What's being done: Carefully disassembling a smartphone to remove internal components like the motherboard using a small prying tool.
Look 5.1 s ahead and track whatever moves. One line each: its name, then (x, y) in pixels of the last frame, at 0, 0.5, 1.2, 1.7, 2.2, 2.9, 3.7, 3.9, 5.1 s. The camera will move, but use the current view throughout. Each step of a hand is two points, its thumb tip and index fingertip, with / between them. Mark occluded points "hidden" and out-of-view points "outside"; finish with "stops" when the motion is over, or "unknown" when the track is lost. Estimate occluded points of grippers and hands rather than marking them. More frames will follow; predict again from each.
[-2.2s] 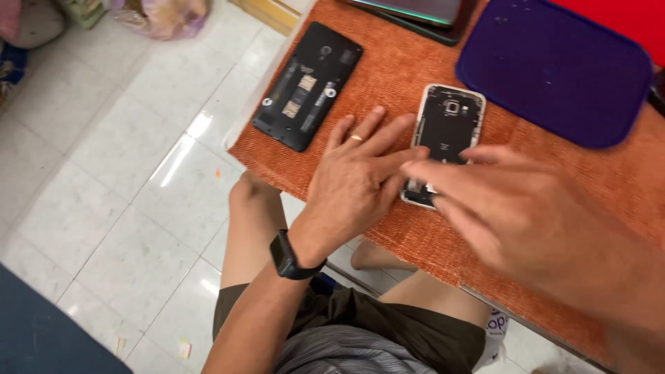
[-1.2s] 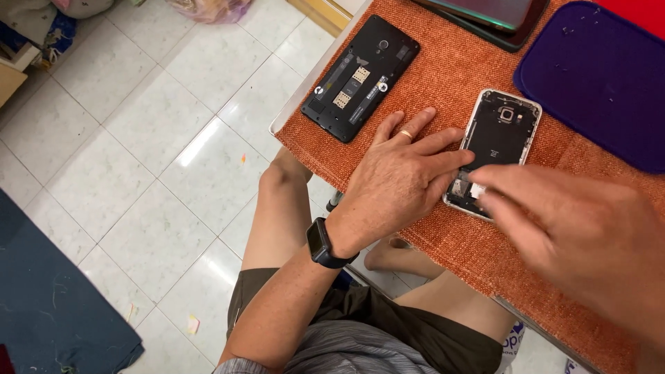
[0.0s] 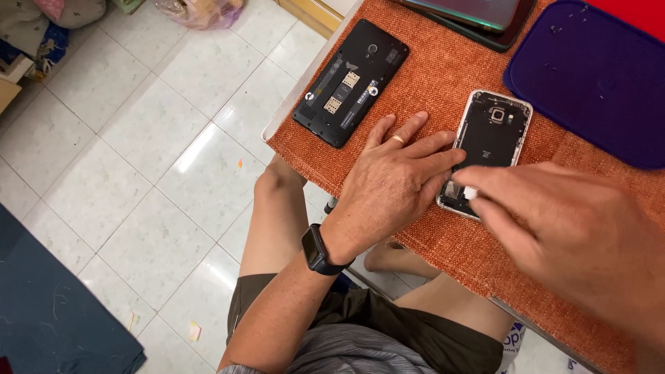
left hand: (451, 175)/(463, 154) (424, 178)/(475, 172) (455, 181)/(461, 163) (452, 177)/(467, 153) (453, 180)/(466, 144) (454, 179)/(465, 142) (455, 173)/(465, 145) (458, 177)/(466, 143) (452, 174)/(459, 155)
right hand: (472, 200)/(457, 177) (485, 204)/(449, 173) (487, 218)/(448, 199) (487, 203)/(452, 174) (482, 207)/(454, 187) (485, 194)/(472, 182) (482, 214)/(451, 190) (489, 223)/(445, 191) (478, 207)/(516, 231)

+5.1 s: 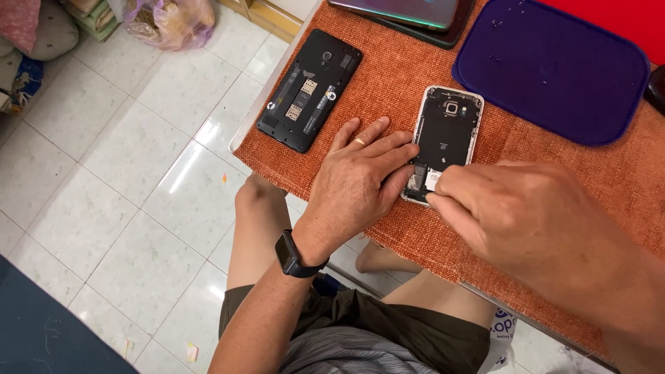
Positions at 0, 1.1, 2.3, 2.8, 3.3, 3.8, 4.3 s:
right hand: (435, 197)/(471, 216) (429, 194)/(466, 218) (432, 180)/(427, 170) (444, 209)/(391, 185) (448, 216)/(408, 170) (456, 206)/(434, 180) (436, 199)/(415, 162)

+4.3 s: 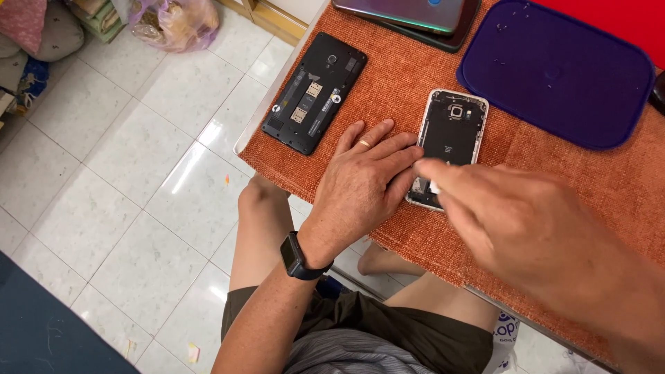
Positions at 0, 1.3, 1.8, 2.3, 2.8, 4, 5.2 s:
right hand: (441, 202)/(420, 165) (445, 195)/(474, 208) (450, 214)/(398, 199) (448, 192)/(435, 174) (451, 191)/(442, 167) (438, 211)/(400, 179) (441, 185)/(483, 214)

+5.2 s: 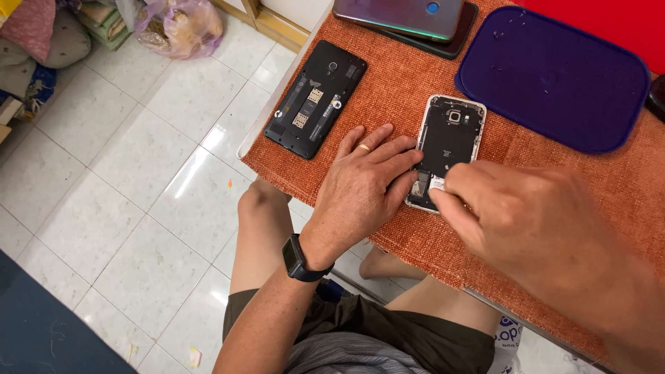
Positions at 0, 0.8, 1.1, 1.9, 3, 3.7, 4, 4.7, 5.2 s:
small screwdriver: hidden hidden hidden hidden hidden (432, 186) (426, 186) (456, 200) hidden
left hand: (416, 175)/(422, 156) (416, 177)/(424, 157) (418, 175)/(422, 155) (418, 184)/(433, 171) (422, 178)/(428, 157) (421, 177)/(424, 162) (422, 177)/(423, 159) (424, 176)/(423, 163) (421, 179)/(427, 158)
right hand: (439, 187)/(480, 216) (445, 223)/(397, 189) (447, 212)/(409, 186) (447, 203)/(404, 177) (443, 201)/(402, 169) (427, 192)/(417, 164) (427, 194)/(412, 164) (424, 198)/(408, 156) (432, 194)/(402, 176)

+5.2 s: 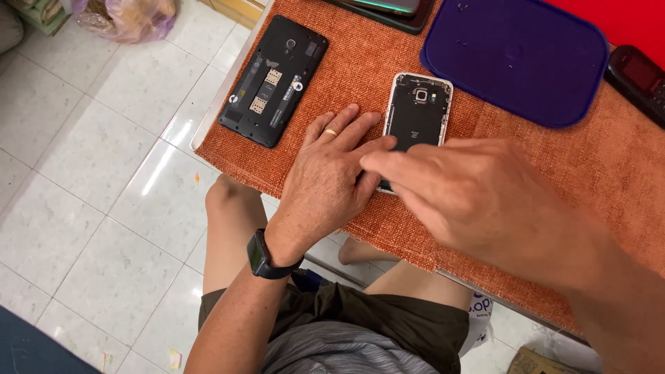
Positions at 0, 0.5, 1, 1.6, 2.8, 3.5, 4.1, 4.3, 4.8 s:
right hand: (398, 178)/(367, 161) (413, 196)/(357, 166) (409, 168)/(386, 144) (386, 186)/(364, 147) (408, 200)/(361, 177) (398, 202)/(358, 168) (413, 205)/(359, 176) (393, 168)/(387, 148) (416, 202)/(362, 177)

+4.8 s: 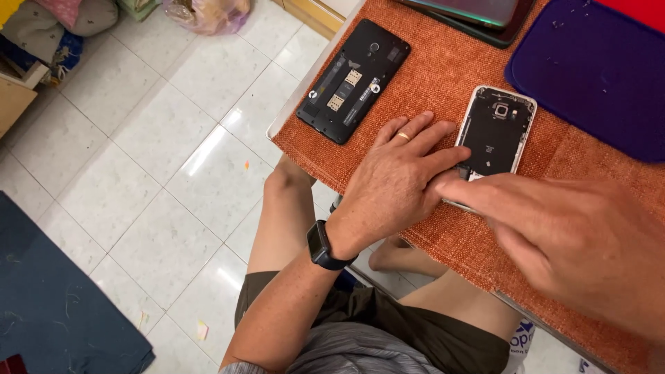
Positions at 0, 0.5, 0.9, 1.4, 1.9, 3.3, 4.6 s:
left hand: (450, 174)/(468, 153) (458, 173)/(465, 150) (458, 173)/(466, 150) (421, 172)/(483, 170) (456, 178)/(464, 157) (459, 173)/(469, 154) (458, 171)/(469, 156)
right hand: (488, 217)/(436, 183) (470, 186)/(469, 167) (476, 179)/(474, 160) (485, 197)/(460, 172) (493, 205)/(444, 167) (477, 180)/(471, 144) (476, 205)/(484, 203)

